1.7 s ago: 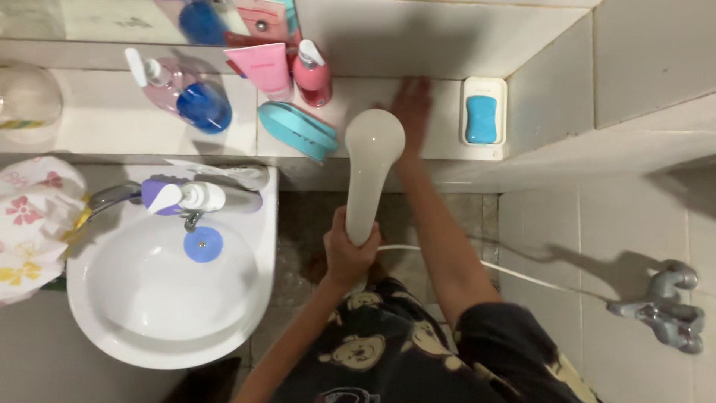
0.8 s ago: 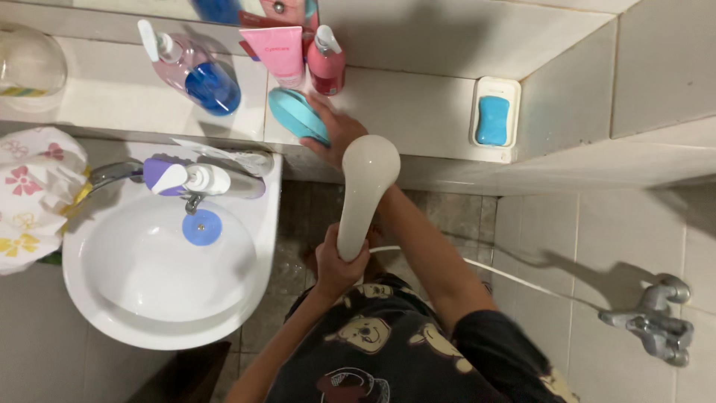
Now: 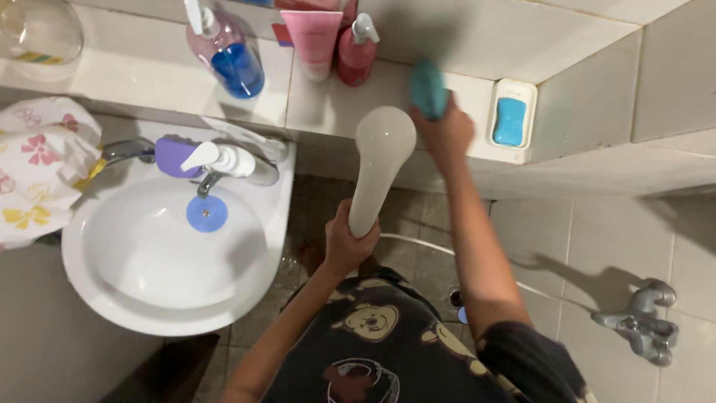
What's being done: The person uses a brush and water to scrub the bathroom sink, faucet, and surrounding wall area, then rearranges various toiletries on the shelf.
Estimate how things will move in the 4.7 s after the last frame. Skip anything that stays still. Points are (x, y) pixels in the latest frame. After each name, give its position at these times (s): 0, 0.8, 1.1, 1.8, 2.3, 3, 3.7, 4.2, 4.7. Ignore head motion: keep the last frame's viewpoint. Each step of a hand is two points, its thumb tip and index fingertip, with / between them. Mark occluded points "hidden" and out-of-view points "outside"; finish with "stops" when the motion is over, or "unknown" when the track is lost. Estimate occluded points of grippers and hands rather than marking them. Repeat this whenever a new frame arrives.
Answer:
white handheld shower head: (378, 165) (338, 165) (336, 177) (346, 196) (354, 193) (382, 186) (361, 198) (382, 181) (397, 186)
teal scrub brush: (427, 90) (306, 96) (317, 104) stops
white Dove tube: (252, 139) (252, 139) (252, 139) (250, 129) (371, 68) (411, 46) (436, 33) stops
clear pump bottle of blue liquid: (225, 55) (225, 55) (225, 55) (225, 55) (225, 55) (225, 55) (245, 79) (512, 80) (478, 75)
left hand: (376, 220)/(365, 204) (350, 219)/(334, 207) (346, 228)/(328, 215) (353, 238)/(339, 221) (359, 241)/(346, 225) (375, 240)/(364, 220) (366, 237)/(356, 222) (382, 228)/(371, 216) (386, 235)/(377, 216)
right hand: (410, 109)/(441, 98) (333, 108)/(335, 81) (326, 54)/(367, 7) (248, 149)/(246, 123) (421, 58)/(434, 25) (377, 11)/outside (236, 103)/(247, 31) (497, 87)/(544, 44) (465, 90)/(568, 38)

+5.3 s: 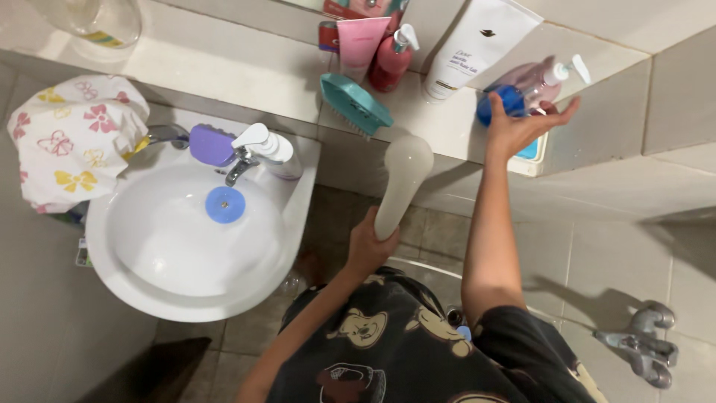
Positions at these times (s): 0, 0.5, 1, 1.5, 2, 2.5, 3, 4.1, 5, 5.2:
white handheld shower head: (402, 184) (401, 188) (404, 187) (397, 185) (423, 190) (374, 193) (326, 201) (324, 198) (337, 178) (362, 172)
teal scrub brush: (355, 105) (355, 105) (355, 105) (355, 105) (355, 105) (354, 102) (289, 168) (285, 165) (306, 166) (348, 173)
red pump bottle: (392, 60) (392, 60) (392, 60) (392, 60) (392, 60) (392, 60) (392, 60) (345, 50) (279, 53) (279, 53)
pink squeeze tube: (359, 45) (359, 45) (359, 45) (359, 45) (359, 45) (359, 45) (359, 45) (307, 23) (240, 29) (240, 29)
white and purple Dove pump bottle: (279, 154) (279, 154) (277, 152) (525, 117) (496, 75) (494, 81) stops
left hand: (396, 227)/(388, 215) (398, 230)/(387, 210) (394, 236)/(387, 216) (395, 227)/(386, 215) (413, 234)/(405, 221) (383, 234)/(373, 228) (349, 234)/(340, 234) (346, 235)/(337, 233) (354, 221)/(340, 207) (367, 218)/(357, 202)
right hand: (490, 99)/(575, 101) (480, 104)/(541, 116) (263, 168)/(271, 130) (518, 117)/(559, 98) (490, 81)/(548, 41) (362, 114)/(374, 82) (308, 194)/(312, 164) (314, 56)/(342, 37) (309, 213)/(316, 180) (366, 205)/(386, 173)

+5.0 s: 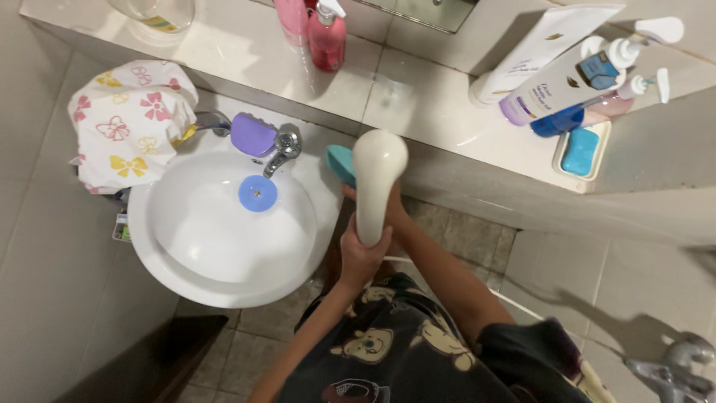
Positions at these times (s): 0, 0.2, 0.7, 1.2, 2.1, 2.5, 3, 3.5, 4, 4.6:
white handheld shower head: (376, 181) (404, 178) (375, 176) (361, 176) (356, 193) (407, 194) (416, 206) (360, 163) (244, 139) (218, 130)
teal scrub brush: (342, 165) (384, 175) (387, 63) (399, 65) (416, 114) (505, 154) (455, 208) (330, 158) (383, 178) (401, 185)
left hand: (390, 228)/(377, 211) (406, 226)/(395, 208) (385, 225)/(374, 213) (370, 219)/(357, 204) (367, 239)/(354, 222) (406, 244)/(396, 224) (417, 254)/(406, 240) (385, 214)/(354, 185) (282, 169)/(268, 169) (244, 147)/(242, 154)
right hand: (341, 212)/(350, 178) (399, 209)/(422, 177) (379, 86)/(407, 65) (396, 83)/(413, 57) (401, 120)/(430, 117) (486, 153)/(515, 159) (450, 208)/(461, 197) (339, 173)/(343, 153) (393, 184)/(395, 163) (411, 193)/(415, 173)

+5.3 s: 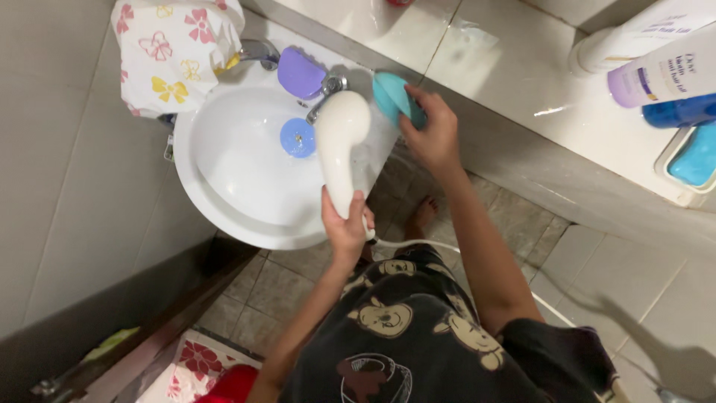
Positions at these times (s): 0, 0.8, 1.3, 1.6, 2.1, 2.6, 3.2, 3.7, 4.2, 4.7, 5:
white handheld shower head: (339, 151) (343, 161) (408, 170) (401, 175) (375, 165) (372, 167) (409, 160) (445, 152) (532, 222) (536, 288) (535, 291)
teal scrub brush: (397, 101) (378, 91) (383, 94) stops
red pump bottle: hidden hidden outside (481, 12) (559, 26) (562, 41) stops
pink squeeze tube: outside outside outside outside outside outside outside (512, 18) stops
left hand: (358, 190)/(348, 184) (371, 209)/(359, 203) (427, 221)/(412, 211) (420, 222)/(407, 210) (400, 210)/(388, 199) (395, 210)/(384, 200) (426, 209)/(416, 196) (448, 205)/(441, 194) (330, 163)/(318, 156) (311, 142)/(286, 116) (307, 130)/(296, 118)
right hand: (405, 116)/(410, 86) (386, 110)/(391, 76) outside (448, 20)/outside (516, 37)/(557, 55) outside outside (487, 187)/(473, 173) (522, 247)/(514, 251) (525, 292)/(506, 295) (527, 296)/(508, 297)

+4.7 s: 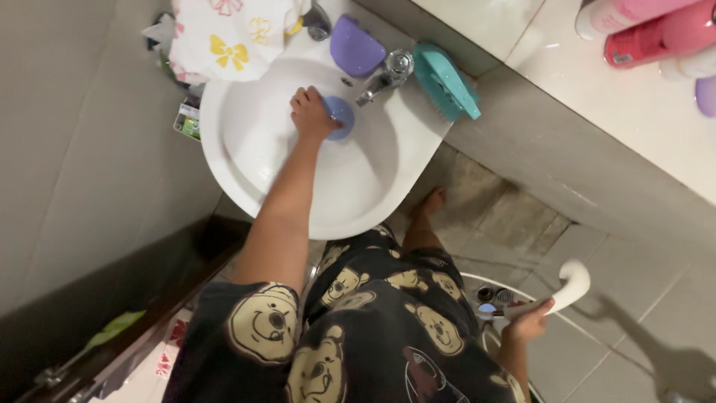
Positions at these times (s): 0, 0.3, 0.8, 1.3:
white handheld shower head: (566, 292) (564, 295) (578, 273) (577, 279)
round blue drain cover: (337, 118) (337, 117) (309, 94) (312, 97)
left hand: (342, 127)/(317, 96) (339, 113)/(328, 99) (299, 96)/(294, 91) (301, 99)/(298, 95)
right hand: (557, 296)/(533, 296) (557, 299)/(534, 298) (566, 283)/(544, 283) (565, 287)/(544, 286)

